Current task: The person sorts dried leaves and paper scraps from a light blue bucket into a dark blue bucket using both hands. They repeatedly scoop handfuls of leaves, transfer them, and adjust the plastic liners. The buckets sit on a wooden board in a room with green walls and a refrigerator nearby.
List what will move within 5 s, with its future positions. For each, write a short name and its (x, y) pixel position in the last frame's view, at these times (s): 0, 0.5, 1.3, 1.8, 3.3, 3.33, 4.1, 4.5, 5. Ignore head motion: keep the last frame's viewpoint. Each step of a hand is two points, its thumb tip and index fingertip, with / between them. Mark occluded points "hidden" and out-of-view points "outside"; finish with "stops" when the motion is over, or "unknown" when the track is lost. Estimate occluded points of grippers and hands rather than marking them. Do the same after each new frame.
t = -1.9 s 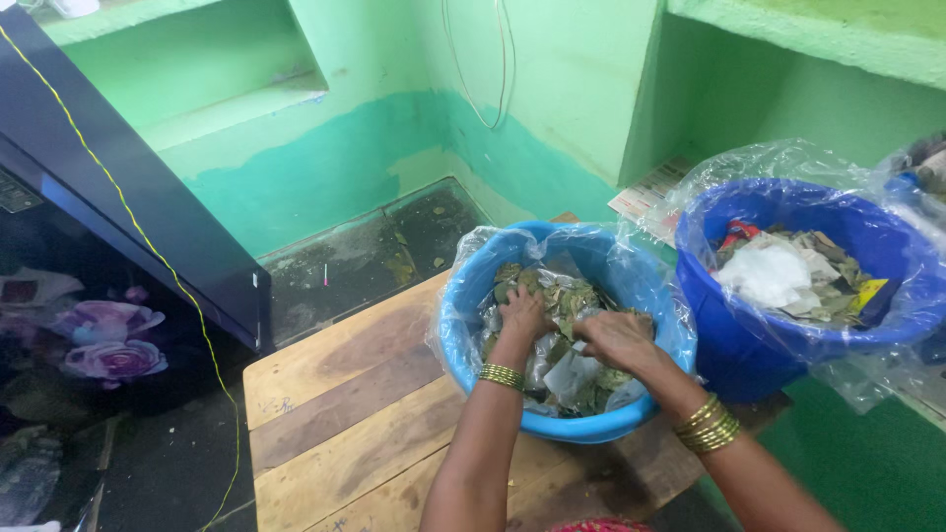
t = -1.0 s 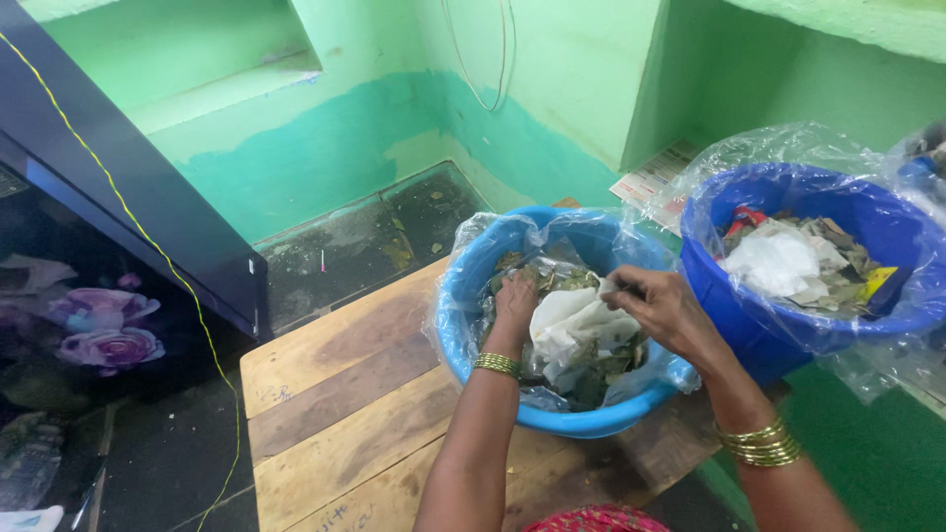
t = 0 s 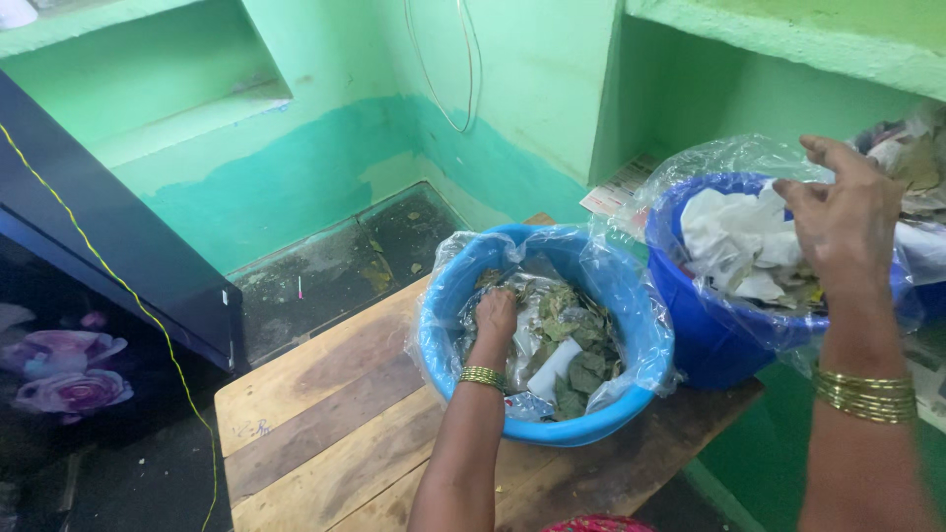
crumpled white paper: (736, 229) (774, 234) (774, 234) (774, 234) (774, 234) (774, 234) (774, 234) (774, 234) hidden
small bunch of dried leaves: (497, 284) (507, 278) (842, 172) (799, 243) (777, 265) stops
flat white paper packet: (554, 369) (554, 369) (554, 369) (554, 369) (547, 348) (544, 346) (545, 311) (777, 184) (818, 252)
handful of green dried leaves: hidden hidden hidden hidden hidden hidden (598, 357) (598, 357) (598, 331)
left hand: (503, 307)/(507, 306) (487, 282)/(490, 285) (744, 213)/(750, 199) (731, 277)/(724, 273) (539, 343)/(527, 328) (536, 341)/(525, 326) (506, 279)/(502, 285) (563, 321)/(541, 298) (586, 352)/(615, 313)
right hand: (782, 181)/(801, 143) (597, 335)/(592, 307) (592, 355)/(591, 336) (577, 365)/(578, 352) (612, 323)/(615, 296) (608, 324)/(611, 295) (570, 305)/(561, 281) (804, 203)/(809, 187) (706, 280)/(727, 217)

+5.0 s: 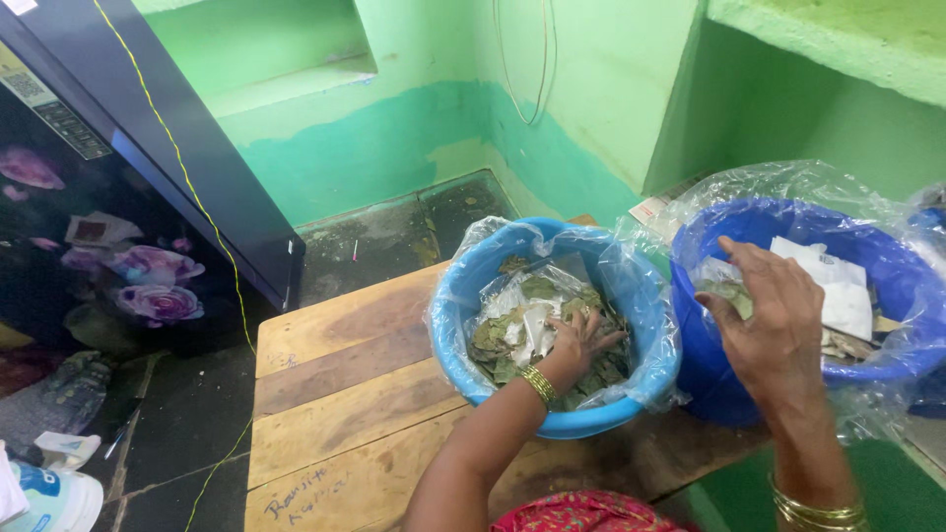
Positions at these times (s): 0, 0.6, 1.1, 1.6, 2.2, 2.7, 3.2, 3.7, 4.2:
handful of green dried leaves: (594, 337) (591, 318) (562, 308) (585, 279) (802, 273) (789, 287) stops
left hand: (591, 360)/(627, 326) (596, 333)/(597, 324) (559, 310)/(559, 295) (578, 290)/(586, 258) (780, 295)/(803, 243) (545, 318)/(524, 301) (546, 334)/(532, 316) (519, 301)/(507, 287) (540, 292)/(530, 280)
right hand: (698, 301)/(727, 241) (603, 328)/(597, 284) (592, 297)/(592, 291) (586, 273)/(584, 263) (801, 276)/(850, 221) (617, 320)/(612, 286) (578, 361)/(569, 324) (576, 299)/(597, 263) (537, 334)/(553, 290)

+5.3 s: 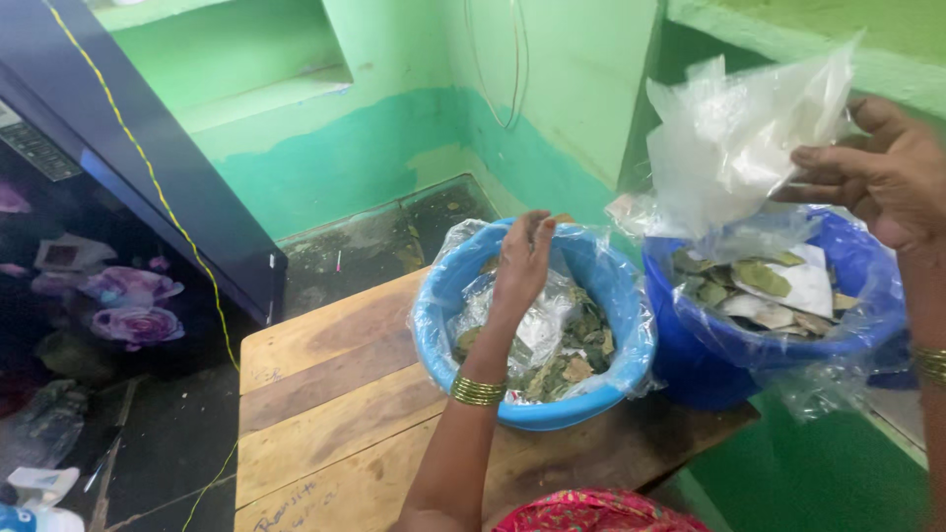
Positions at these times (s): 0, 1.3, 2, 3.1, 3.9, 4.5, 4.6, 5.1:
translucent white plastic bag: (743, 136) (735, 290) (724, 280) (743, 272) stops
clear crinkled plastic bag: (529, 318) (529, 318) (529, 318) (533, 303) (507, 286) (499, 248) (498, 234) (663, 139)
left hand: (551, 217)/(543, 212) (719, 290)/(695, 281) (648, 257)/(641, 221) (492, 287)/(489, 281) (472, 272)/(477, 273) (434, 257)/(439, 252) (426, 248)/(431, 241) (501, 212)/(482, 177)
right hand: (796, 155)/(802, 115) (745, 319)/(736, 323) (748, 285)/(731, 290) (565, 324)/(576, 284) (561, 316)/(582, 293) (541, 252)/(548, 249) (543, 232)/(549, 229) (727, 137)/(731, 134)

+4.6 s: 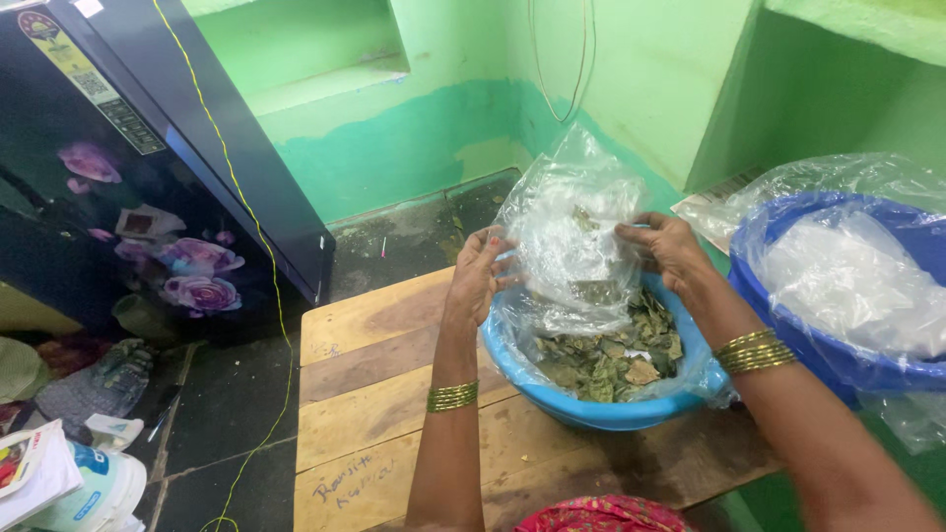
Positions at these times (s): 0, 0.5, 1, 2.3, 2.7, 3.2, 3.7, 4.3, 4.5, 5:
clear crinkled plastic bag: (571, 229) (779, 133) (935, 251) (834, 319) (835, 311) (845, 300) stops
left hand: (497, 238)/(501, 231) (592, 204)/(571, 167) (892, 307)/(923, 217) (810, 338)/(807, 332) (688, 265)/(689, 231) (566, 343)/(553, 319) (556, 309)/(541, 296) (540, 278)/(533, 270) (541, 281)/(533, 273) (556, 313)/(548, 301)
right hand: (620, 230)/(625, 226) (855, 134)/(855, 132) outside (795, 320)/(775, 301) (840, 331)/(781, 268) (844, 289)/(832, 227) (596, 337)/(577, 287) (579, 318)/(564, 308) (579, 317)/(564, 306) (604, 331)/(574, 309)

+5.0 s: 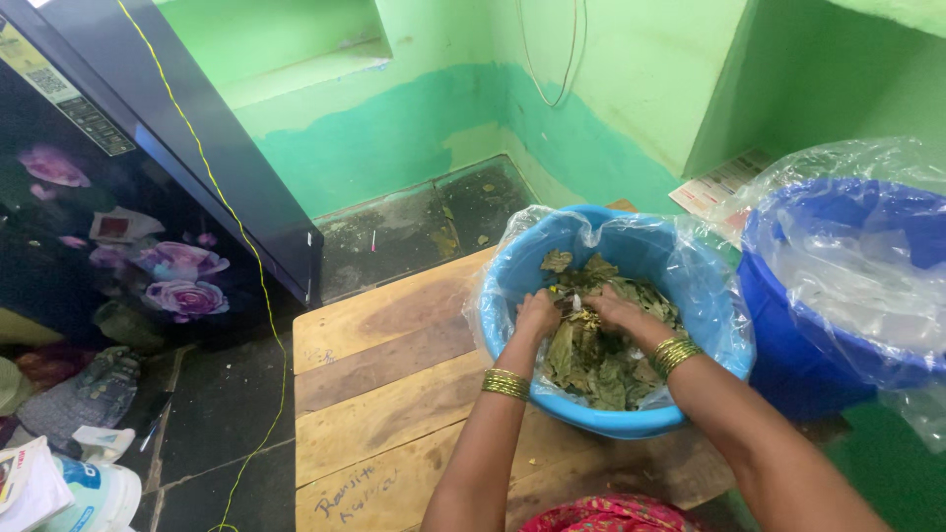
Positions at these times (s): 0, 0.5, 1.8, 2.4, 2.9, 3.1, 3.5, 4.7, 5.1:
handful of dried leaves with yellow scraps: (576, 310) (591, 293) (852, 238) (895, 251) (895, 251) (895, 251) (895, 251) (895, 251) hidden
large handful of dried leaves: (594, 369) (594, 369) (594, 369) (594, 373) (603, 378) (602, 376) (597, 373) (734, 232) (923, 246)
left hand: (557, 306)/(548, 294) (546, 308)/(540, 295) (574, 372)/(562, 334) (580, 383)/(584, 313) (577, 393)/(581, 357) (574, 391)/(582, 368) (563, 385)/(569, 369) (661, 234)/(673, 197) (870, 241)/(887, 191)
right hand: (607, 323)/(575, 300) (624, 298)/(596, 274) (854, 234)/(904, 180) (632, 407)/(595, 352) (633, 396)/(608, 363) (634, 375)/(614, 362) (630, 391)/(614, 370) (749, 237)/(732, 211) outside/(934, 216)

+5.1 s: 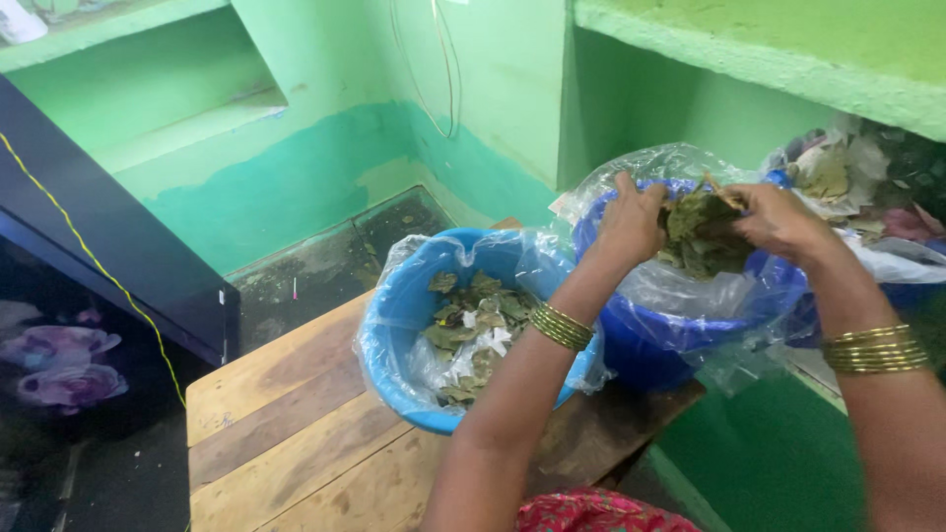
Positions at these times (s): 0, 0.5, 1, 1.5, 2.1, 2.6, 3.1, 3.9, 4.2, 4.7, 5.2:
large handful of dried leaves: (702, 231) (664, 240) (666, 260) (677, 244) stops
left hand: (659, 231)/(663, 190) (684, 292)/(652, 238) (651, 312)/(647, 299) (642, 259)/(647, 208) (448, 396)/(432, 387) (393, 375)/(394, 370) (362, 387)/(365, 389) (450, 427)/(425, 368) (472, 420)/(474, 401) (481, 424)/(478, 402) (478, 427)/(469, 401)
right hand: (728, 230)/(707, 205) (707, 264)/(675, 224) (679, 302)/(664, 297) (687, 289)/(659, 261) (564, 393)/(539, 348) (611, 393)/(589, 376) (640, 389)/(630, 378) (626, 385)/(630, 377) (590, 362)/(597, 361) (580, 340)/(578, 337) (580, 329)/(586, 329)

